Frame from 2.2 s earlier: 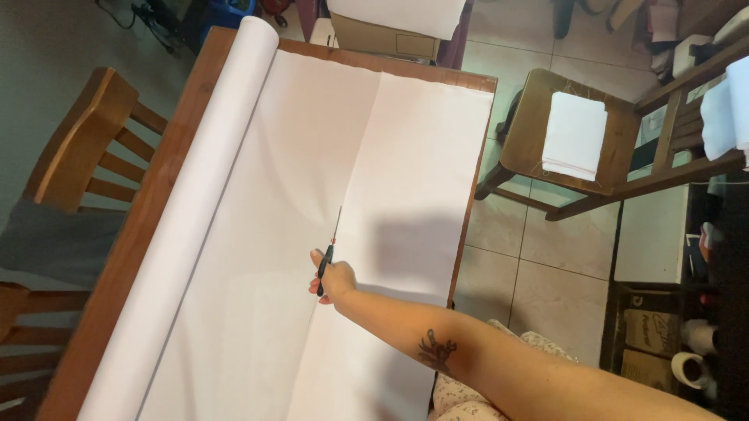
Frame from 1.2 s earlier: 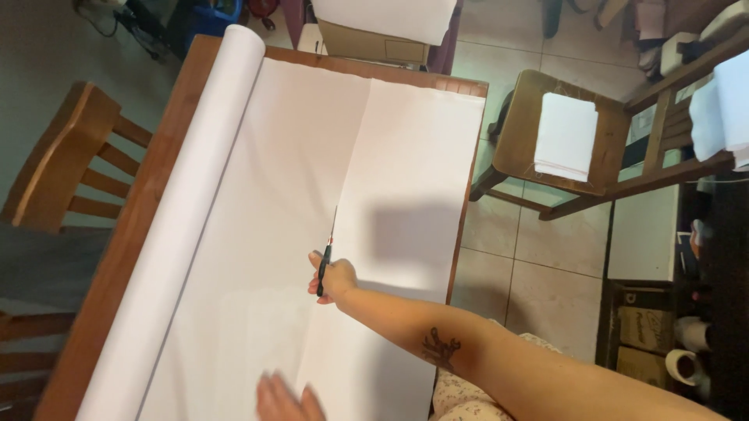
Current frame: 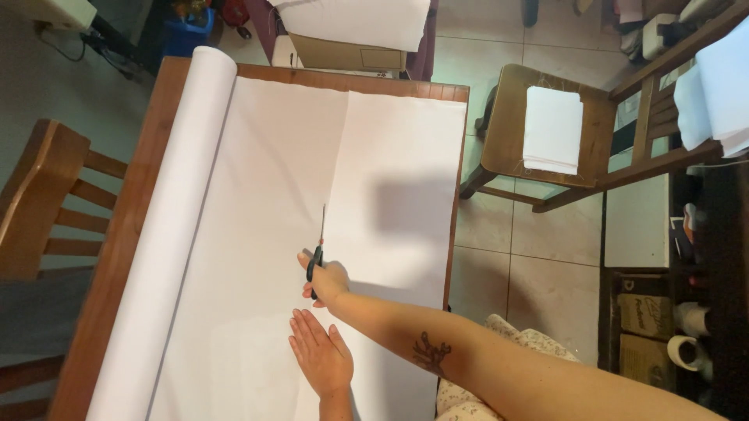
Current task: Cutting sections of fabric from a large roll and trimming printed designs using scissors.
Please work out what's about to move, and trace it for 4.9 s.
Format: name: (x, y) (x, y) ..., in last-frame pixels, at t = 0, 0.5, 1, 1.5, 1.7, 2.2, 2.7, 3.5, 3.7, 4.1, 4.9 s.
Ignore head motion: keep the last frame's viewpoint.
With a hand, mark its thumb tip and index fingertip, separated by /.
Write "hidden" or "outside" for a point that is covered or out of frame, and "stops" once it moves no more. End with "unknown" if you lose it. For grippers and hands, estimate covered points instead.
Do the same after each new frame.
black and red scissors: (320, 249) (320, 242) (324, 232) (324, 226) (326, 223) (326, 214) (329, 200) (332, 190) (333, 184) (335, 181) (338, 158)
right hand: (301, 255)/(305, 271) (305, 251)/(303, 260) (307, 239)/(310, 257) (306, 230)/(310, 246) (309, 229)/(312, 250) (309, 216)/(310, 223) (309, 201)/(313, 225) (315, 194)/(320, 214) (315, 184)/(317, 200) (318, 185)/(318, 191) (320, 160)/(324, 179)

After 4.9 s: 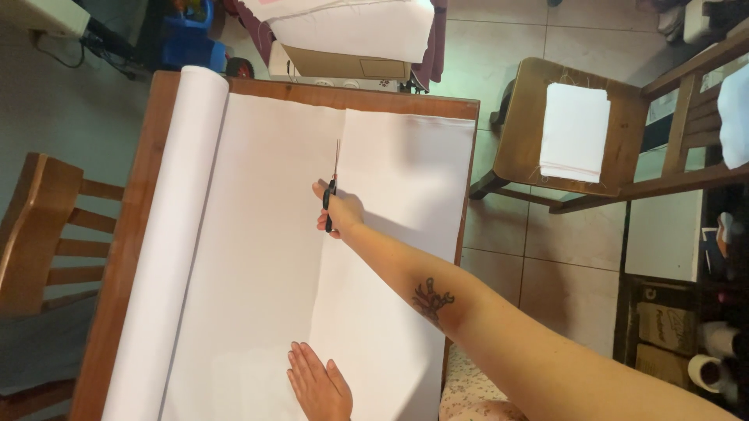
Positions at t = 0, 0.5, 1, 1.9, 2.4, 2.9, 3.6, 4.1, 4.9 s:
black and red scissors: (334, 182) (335, 174) (338, 163) (342, 148) (343, 139) (346, 130) (314, 136) (277, 172) (281, 173)
white fabric strip: (379, 316) (379, 316) (379, 316) (379, 316) (379, 316) (379, 316) (379, 316) (379, 316) (384, 398)
left hand: (328, 364)/(302, 346) (327, 364)/(301, 346) (327, 365)/(301, 348) (328, 366)/(301, 349) (328, 367)/(301, 350) (328, 368)/(301, 351) (328, 369)/(302, 353) (327, 369)/(302, 353) outside
right hand: (314, 186)/(320, 203) (316, 177)/(326, 196) (319, 167)/(328, 189) (325, 150)/(334, 174) (326, 141)/(334, 165) (328, 132)/(337, 153) (319, 157)/(333, 142) (301, 171)/(295, 164) (399, 139)/(410, 129)

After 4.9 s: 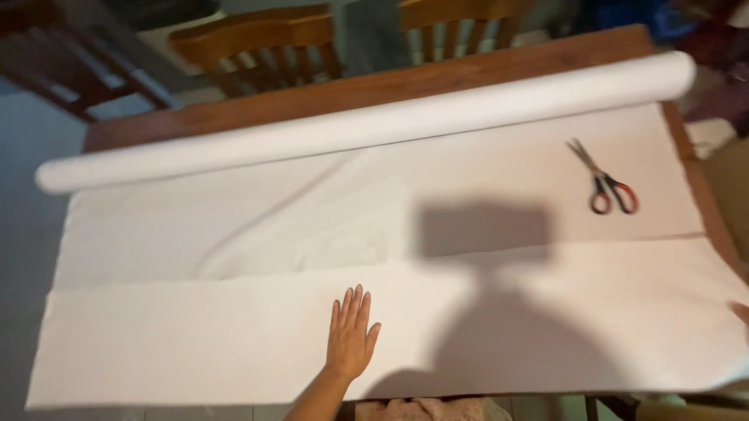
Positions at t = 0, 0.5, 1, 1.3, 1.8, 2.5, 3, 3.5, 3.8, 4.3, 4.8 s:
white fabric strip: (392, 330) (408, 332) (408, 328) (343, 326) (310, 340) (271, 334) (330, 336) (335, 339) (336, 334) stops
left hand: (378, 323)/(369, 293) (397, 340)/(385, 308) (398, 328)/(398, 306) (292, 314)/(311, 307) (236, 335)/(227, 349) (123, 343)/(121, 357) (179, 340)/(174, 354) (173, 315)/(166, 298) (172, 312)/(172, 300) (175, 343)/(174, 334) (166, 349)/(165, 336)

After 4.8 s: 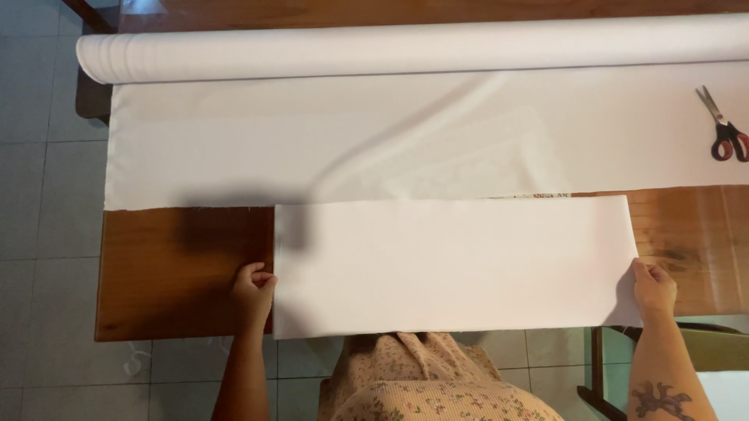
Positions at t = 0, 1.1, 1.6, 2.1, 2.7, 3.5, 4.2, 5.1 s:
black and red scissors: (722, 124) (722, 124) (722, 124) (723, 134) (643, 292) (354, 406) (349, 403) (337, 380)
white fabric strip: (454, 265) (434, 258) (518, 247) (518, 247) (496, 260) (489, 259) (476, 261) (465, 254)
right hand: (639, 260)/(633, 280) (627, 245)/(630, 259) (699, 184)/(702, 192) (716, 152)/(730, 153) (627, 311)/(625, 317) outside outside (318, 400)/(335, 419)

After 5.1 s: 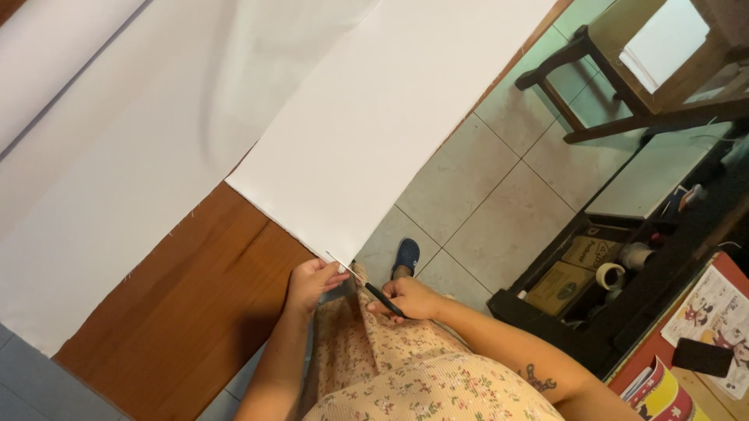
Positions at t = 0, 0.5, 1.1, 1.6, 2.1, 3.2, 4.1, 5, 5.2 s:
black and red scissors: (367, 285) (360, 278) (353, 275) (349, 273) (353, 274) (346, 269) (342, 268) (337, 267) (332, 264)
white fabric strip: (386, 105) (386, 109) (381, 113) (380, 115) (382, 113) (381, 122) stops
left hand: (338, 264)/(340, 266) (342, 264)/(342, 267) (344, 266)/(344, 267) (346, 270)/(344, 272) (330, 257)/(331, 261) (332, 266)/(334, 267) (328, 266)/(329, 264) (316, 255)/(316, 258) (317, 256)/(316, 258)
right hand: (368, 313)/(393, 313) (363, 308)/(387, 308) (358, 303)/(381, 305) (356, 296)/(376, 301) (360, 296)/(380, 302) (350, 291)/(368, 298) (351, 291)/(367, 298) (343, 293)/(362, 303) (331, 295)/(357, 299)

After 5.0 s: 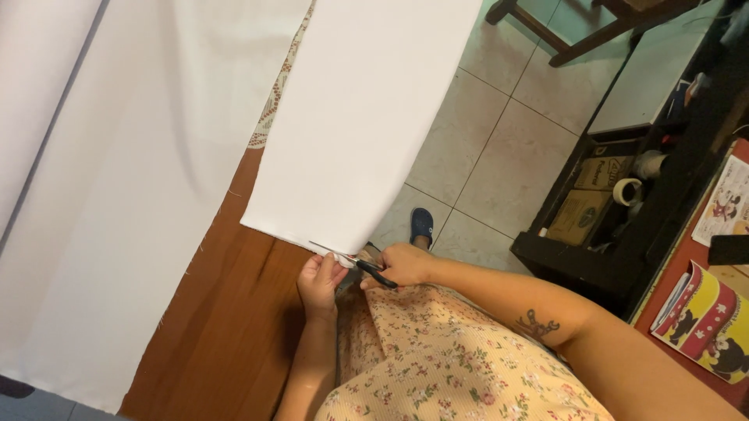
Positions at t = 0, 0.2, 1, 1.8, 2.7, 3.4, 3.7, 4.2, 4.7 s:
black and red scissors: (355, 261) (349, 259) (340, 255) (330, 255) (318, 252) (306, 251) (299, 250) (289, 248) (282, 245)
left hand: (332, 253)/(332, 255) (332, 253)/(332, 255) (332, 255)/(334, 256) (330, 257)/(334, 257) (338, 268)/(339, 255) stops
right hand: (368, 284)/(388, 287) (357, 288)/(383, 285) (343, 281)/(371, 278) (337, 281)/(360, 282) (337, 266)/(355, 269) (326, 271)/(341, 270) (318, 270)/(333, 266) (305, 270)/(324, 265) (300, 267)/(318, 262)

